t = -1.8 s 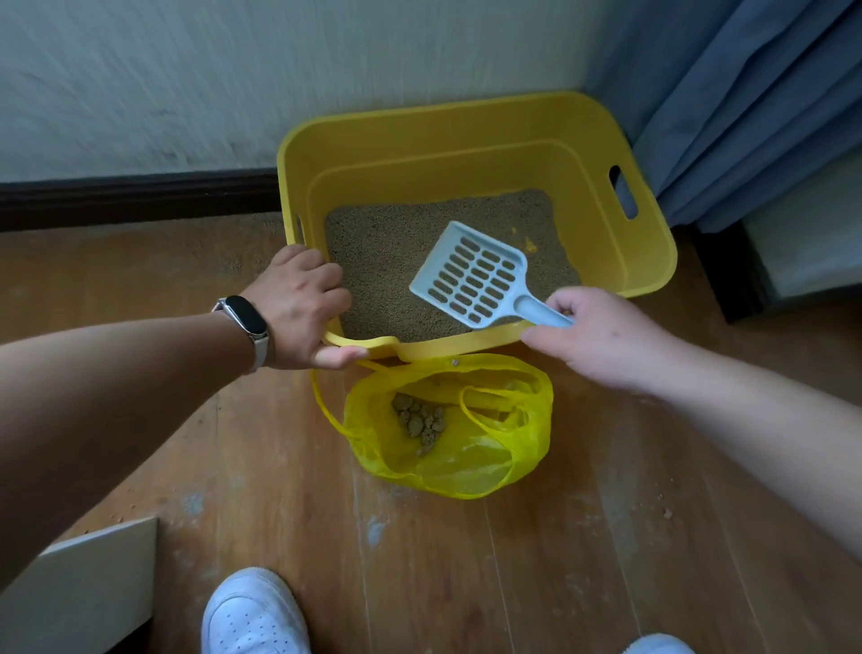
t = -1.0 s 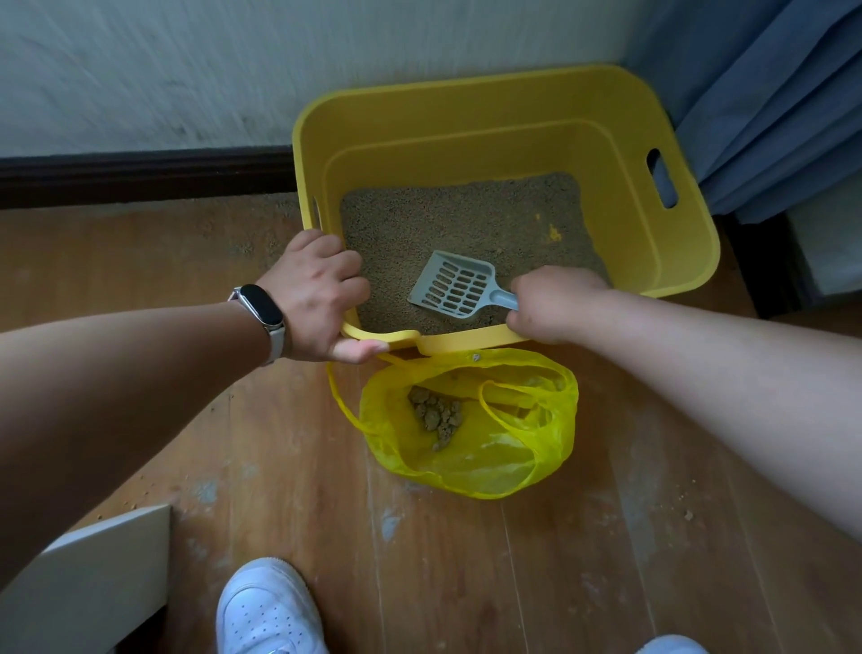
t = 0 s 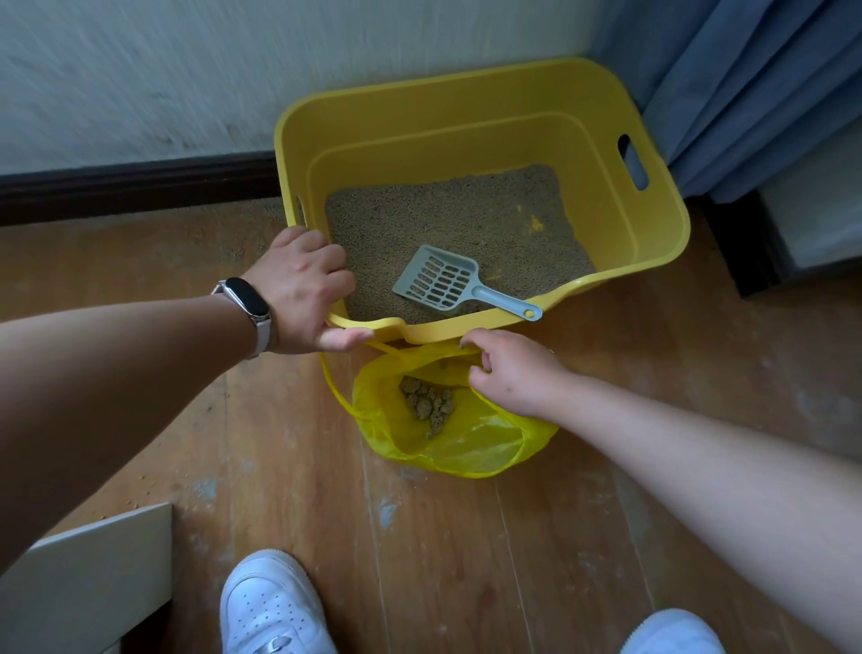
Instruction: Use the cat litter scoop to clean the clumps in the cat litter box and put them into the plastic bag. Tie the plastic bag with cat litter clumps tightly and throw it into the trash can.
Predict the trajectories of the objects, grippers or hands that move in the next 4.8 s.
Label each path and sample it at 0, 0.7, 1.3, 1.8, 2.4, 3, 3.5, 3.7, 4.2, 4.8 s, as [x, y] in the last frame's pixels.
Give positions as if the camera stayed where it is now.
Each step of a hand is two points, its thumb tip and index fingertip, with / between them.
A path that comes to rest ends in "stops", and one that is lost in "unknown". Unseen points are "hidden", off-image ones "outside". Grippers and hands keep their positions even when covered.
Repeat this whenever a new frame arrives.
yellow plastic bag: [450, 413] [465, 415] [506, 421] [636, 339] [788, 264] [834, 320] [768, 321] [765, 330] [801, 337] [807, 383]
left hand: [373, 327]/[327, 293] [390, 376]/[350, 375] [437, 391]/[413, 406] [528, 319]/[528, 327] [661, 270]/[651, 293] [664, 311]/[720, 324] [654, 299]/[678, 335] [650, 306]/[656, 345] [703, 353]/[644, 366] [688, 331]/[659, 334]
right hand: [471, 362]/[459, 336] [478, 407]/[473, 383] [539, 406]/[529, 403] [618, 340]/[612, 339] [679, 268]/[694, 270] [704, 327]/[699, 325] [681, 318]/[681, 318] [683, 316]/[693, 323] [681, 299]/[692, 300] [655, 342]/[644, 354]

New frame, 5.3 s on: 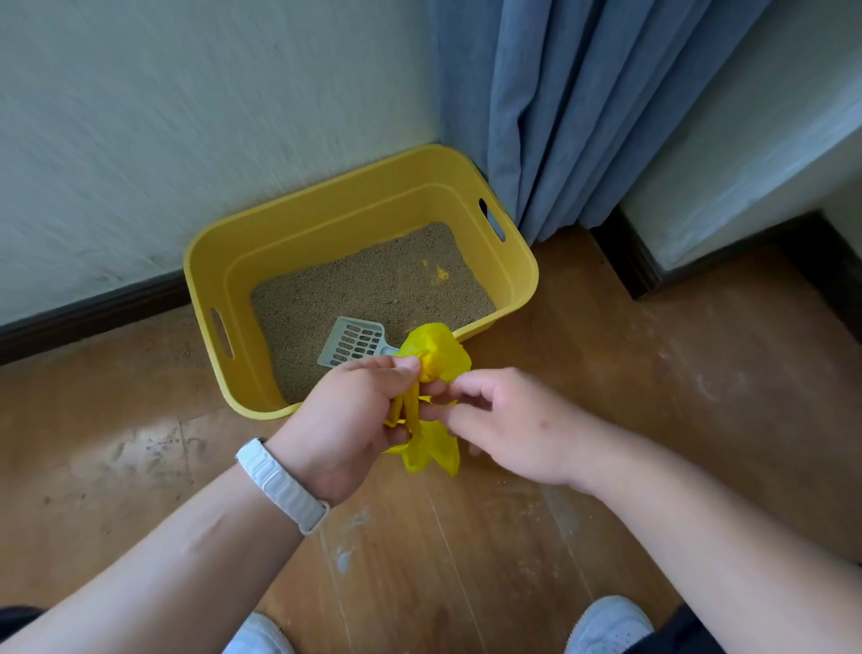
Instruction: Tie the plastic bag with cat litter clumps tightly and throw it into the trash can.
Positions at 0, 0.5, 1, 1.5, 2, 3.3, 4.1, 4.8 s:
yellow plastic bag: [428, 402] [440, 401] [430, 364] [447, 354] [432, 367] [465, 393] [533, 355] [514, 292]
left hand: [418, 363]/[434, 370] [431, 367]/[445, 380] [387, 339]/[370, 365] [286, 329]/[276, 357] [407, 330]/[394, 344] [422, 299]/[423, 313] [532, 272]/[533, 281] [527, 173]/[501, 208]
right hand: [434, 411]/[431, 423] [437, 382]/[435, 379] [500, 332]/[492, 342] [620, 332]/[604, 327] [481, 316]/[475, 330] [492, 316]/[486, 321] [559, 234]/[551, 232] [549, 264]/[561, 219]

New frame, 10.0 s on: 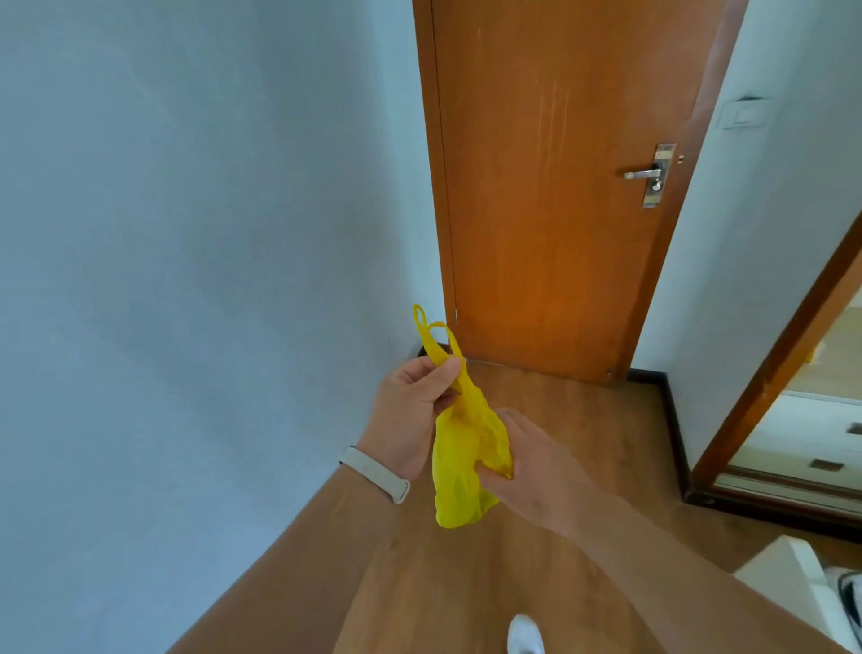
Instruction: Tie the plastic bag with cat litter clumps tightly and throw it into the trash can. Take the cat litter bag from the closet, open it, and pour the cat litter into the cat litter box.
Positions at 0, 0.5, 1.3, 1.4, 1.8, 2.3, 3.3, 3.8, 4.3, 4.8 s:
yellow plastic bag: [469, 456] [441, 286] [395, 248] [396, 251] [407, 294] [416, 359] [417, 382] [417, 382] [417, 382] hidden
left hand: [459, 362]/[466, 373] [425, 230]/[432, 233] [388, 218]/[390, 216] [389, 221]/[391, 220] [400, 272]/[402, 270] [412, 343]/[413, 344] [403, 319]/[400, 317] [405, 265]/[404, 259] [455, 208]/[461, 199] [623, 220]/[636, 208]
right hand: [473, 460]/[475, 415] [445, 296]/[445, 277] [403, 255]/[406, 246] [402, 256]/[405, 247] [416, 300]/[415, 295] [426, 363]/[423, 360] [423, 316]/[426, 315] [425, 253]/[434, 252] [482, 204]/[495, 202] [662, 213]/[685, 209]

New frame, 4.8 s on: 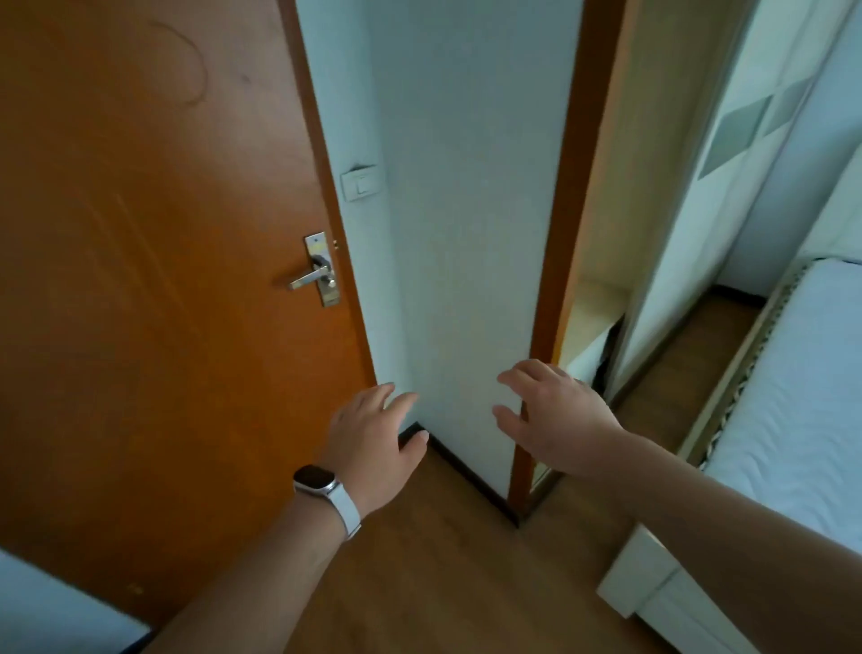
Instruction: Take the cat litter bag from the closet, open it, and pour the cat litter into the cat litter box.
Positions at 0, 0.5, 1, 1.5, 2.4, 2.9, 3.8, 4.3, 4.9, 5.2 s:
cream and yellow cat litter bag: hidden hidden hidden [487, 308] [487, 308] [487, 308] [502, 299] [532, 262] [589, 245] [603, 241]
left hand: [429, 426]/[418, 388] [659, 362]/[654, 331] [682, 284]/[678, 275] [694, 245]/[691, 239] [561, 239]/[548, 238] [506, 282]/[489, 284] [492, 285]/[501, 283] [507, 237]/[514, 241] [560, 218]/[571, 218] [580, 207]/[591, 208]
right hand: [489, 400]/[494, 368] [735, 369]/[732, 350] [737, 288]/[739, 280] [722, 239]/[727, 233] [591, 228]/[579, 228] [531, 255]/[518, 257] [488, 285]/[494, 283] [525, 228]/[533, 224] [575, 208]/[588, 203] [592, 199]/[598, 201]

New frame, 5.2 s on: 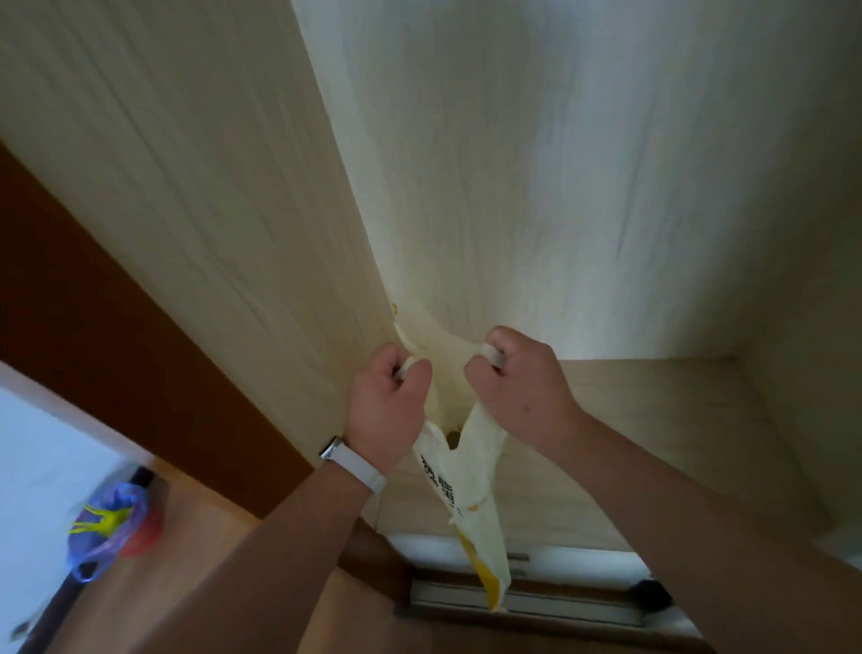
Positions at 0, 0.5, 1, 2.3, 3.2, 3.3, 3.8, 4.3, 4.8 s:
cream and yellow cat litter bag: [458, 458] [364, 570] outside outside hidden hidden hidden hidden hidden
left hand: [421, 362]/[400, 386] [347, 450]/[304, 475] [69, 619]/[26, 646] outside unknown
right hand: [475, 359]/[499, 371] [387, 474]/[405, 497] [94, 627]/outside outside unknown

